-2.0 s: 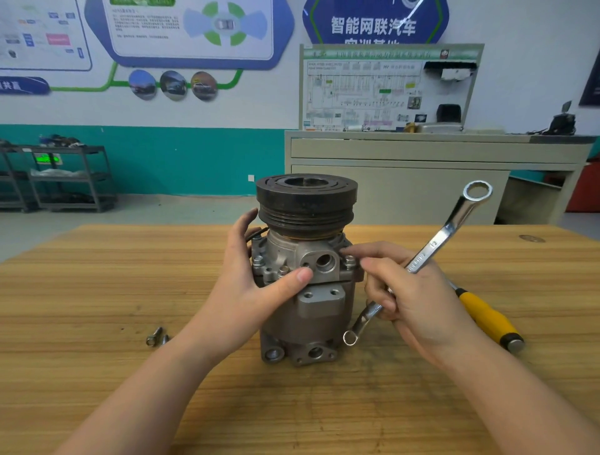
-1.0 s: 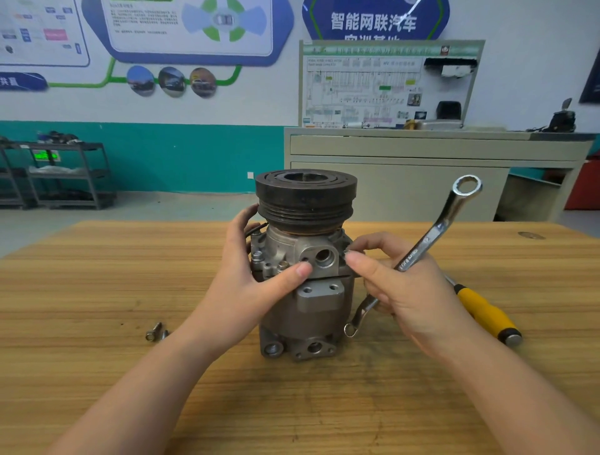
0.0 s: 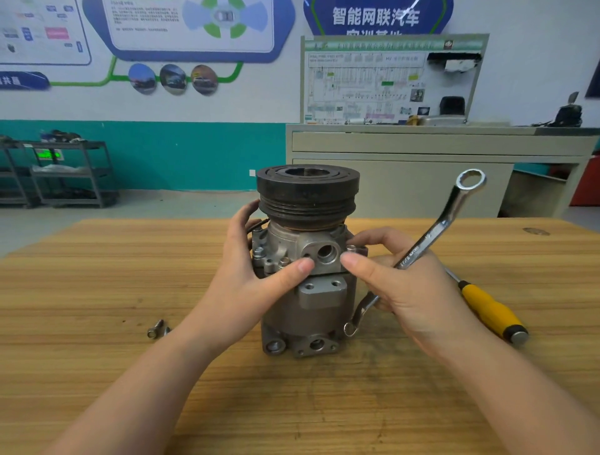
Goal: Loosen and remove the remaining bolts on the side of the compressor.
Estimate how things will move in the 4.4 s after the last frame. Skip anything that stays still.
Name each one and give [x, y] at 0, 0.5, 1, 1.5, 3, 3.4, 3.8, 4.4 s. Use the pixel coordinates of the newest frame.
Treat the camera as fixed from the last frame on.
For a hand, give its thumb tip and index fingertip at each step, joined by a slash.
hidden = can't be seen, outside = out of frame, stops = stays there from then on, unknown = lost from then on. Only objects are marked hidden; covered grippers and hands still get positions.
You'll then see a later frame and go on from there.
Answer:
chrome double-ended ring wrench: [416, 251] [424, 249] [430, 249] [428, 250] [422, 252] [419, 247] [422, 239] [419, 241]
right hand: [347, 258]/[341, 246] [354, 248]/[350, 245] [359, 245]/[354, 243] [353, 245]/[346, 240] [351, 249]/[345, 247] [349, 251]/[344, 246] [346, 239]/[346, 233] [350, 244]/[343, 235]

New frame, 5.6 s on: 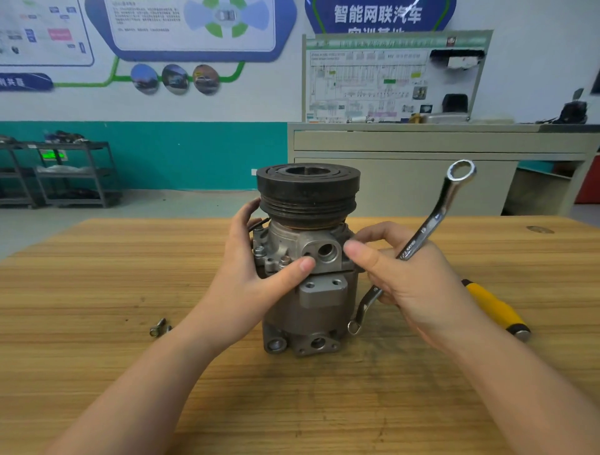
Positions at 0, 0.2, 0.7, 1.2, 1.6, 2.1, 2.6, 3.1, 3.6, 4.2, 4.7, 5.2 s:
metal compressor with black pulley: [307, 259] [308, 259] [308, 260] [304, 256] [304, 256] [304, 256] [297, 255] [293, 248] [274, 271] [301, 270] [310, 277] [317, 274]
chrome double-ended ring wrench: [412, 246] [416, 245] [425, 239] [414, 251] [408, 251] [414, 262] [386, 341] [256, 327] [464, 314] [527, 322] [453, 237] [502, 199]
short silver bolt: [349, 247] [351, 247] [353, 240] [336, 257] [279, 274] [217, 293] [162, 310] stops
left hand: [312, 267]/[262, 193] [311, 267]/[262, 192] [319, 259]/[258, 185] [357, 288]/[350, 239] [163, 250]/[165, 258] [192, 215]/[192, 218] [293, 278]/[278, 208] [270, 234]/[253, 212] [306, 295]/[238, 195] [336, 302]/[272, 222] [344, 308]/[306, 232] [351, 300]/[292, 237]
right hand: [352, 243]/[344, 243] [353, 237]/[339, 235] [359, 234]/[354, 234] [345, 254]/[341, 272] [396, 223]/[369, 212] [405, 234]/[369, 246] [300, 274]/[299, 281] [226, 254]/[249, 293] [523, 212]/[401, 267] [518, 237]/[450, 251] [432, 223]/[426, 220] [507, 146]/[475, 179]

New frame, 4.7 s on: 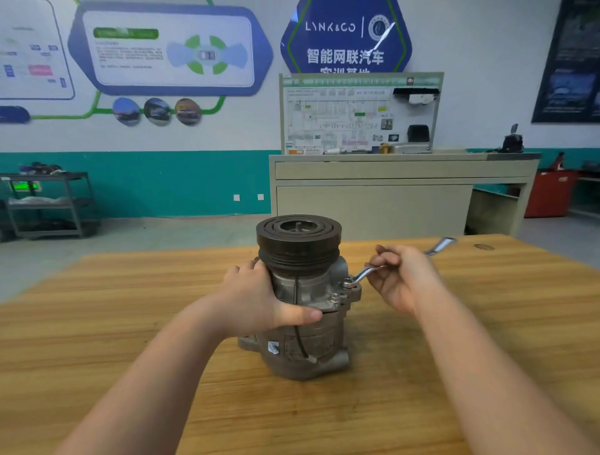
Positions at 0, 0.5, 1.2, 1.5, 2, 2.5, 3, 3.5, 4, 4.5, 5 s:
metal compressor with black pulley: [301, 295] [304, 293] [303, 287] [302, 287] [310, 287] [304, 278] [302, 282] [302, 279] [302, 281] [298, 283] [296, 282]
chrome double-ended ring wrench: [401, 261] [426, 235] [443, 293] [437, 300] [439, 291] [396, 230] [437, 264] [362, 249] [432, 295] [428, 321] [414, 307]
left hand: [324, 315]/[294, 261] [329, 310]/[283, 266] [354, 292]/[347, 278] [358, 293]/[339, 286] [334, 300]/[308, 238] [304, 332]/[261, 272] [313, 330]/[279, 283] [311, 321]/[276, 283] [309, 327]/[272, 281] [306, 329]/[273, 284] [306, 326]/[269, 277]
right hand: [387, 250]/[381, 249] [426, 200]/[408, 222] [418, 251]/[404, 265] [378, 289]/[386, 274] [378, 278]/[396, 303] [369, 225]/[398, 239] [385, 236]/[412, 270] [338, 243]/[356, 261] [388, 270]/[406, 295] [376, 293]/[382, 301] [366, 279]/[368, 295]

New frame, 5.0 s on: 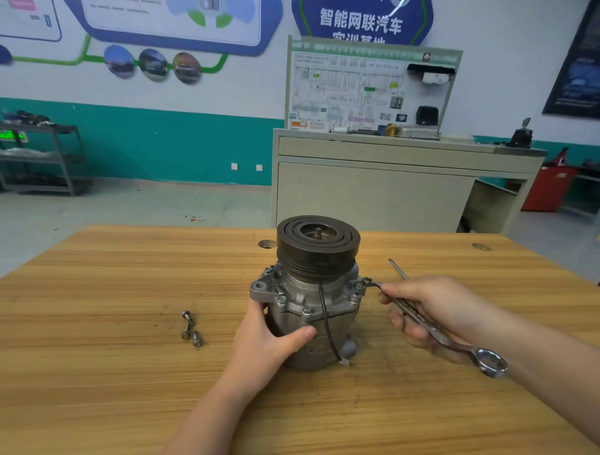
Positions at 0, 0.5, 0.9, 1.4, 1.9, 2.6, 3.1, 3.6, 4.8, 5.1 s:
chrome double-ended ring wrench: [422, 322] [405, 325] [348, 305] [422, 338] [391, 260] [425, 329] [443, 302] [409, 260] [457, 290] [461, 299]
left hand: [319, 332]/[285, 281] [317, 334]/[285, 282] [318, 330]/[290, 286] [314, 331]/[285, 288] [317, 330]/[284, 282] [318, 330]/[287, 286] [318, 330]/[287, 283] [394, 327]/[388, 314] [309, 310]/[245, 258] [321, 345]/[290, 285]
right hand: [377, 289]/[378, 306] [371, 290]/[370, 305] [343, 283]/[338, 290] [378, 296]/[383, 321] [377, 256]/[390, 269] [373, 289]/[375, 305] [379, 280]/[407, 304] [372, 265]/[387, 277] [402, 251]/[380, 274] [414, 255]/[415, 280]

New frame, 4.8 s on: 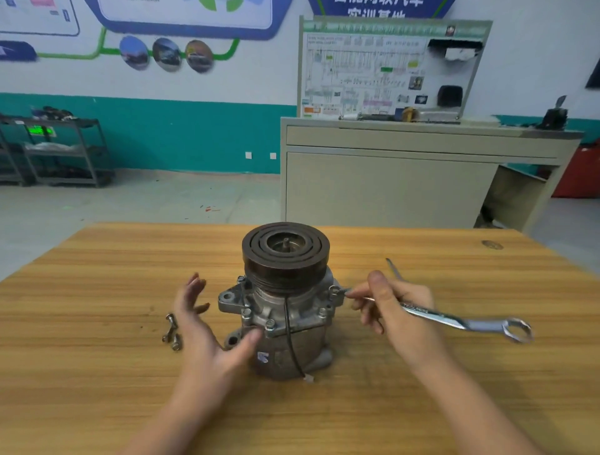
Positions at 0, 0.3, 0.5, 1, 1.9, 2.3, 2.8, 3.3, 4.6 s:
chrome double-ended ring wrench: [425, 313] [427, 324] [419, 341] [417, 345] [423, 325] [443, 301] [424, 302] [427, 326] [422, 307]
left hand: [266, 329]/[210, 271] [285, 361]/[258, 296] [282, 357]/[255, 298] [277, 349]/[257, 292] [269, 353]/[252, 301] [266, 352]/[250, 303] [281, 343]/[257, 284] [281, 361]/[257, 296] [280, 355]/[256, 294]
right hand: [368, 267]/[346, 290] [382, 271]/[379, 301] [366, 283]/[373, 318] [367, 293]/[375, 321] [356, 289]/[378, 310] [384, 267]/[399, 298] [359, 279]/[385, 297] [367, 282]/[382, 317] [363, 285]/[384, 302]

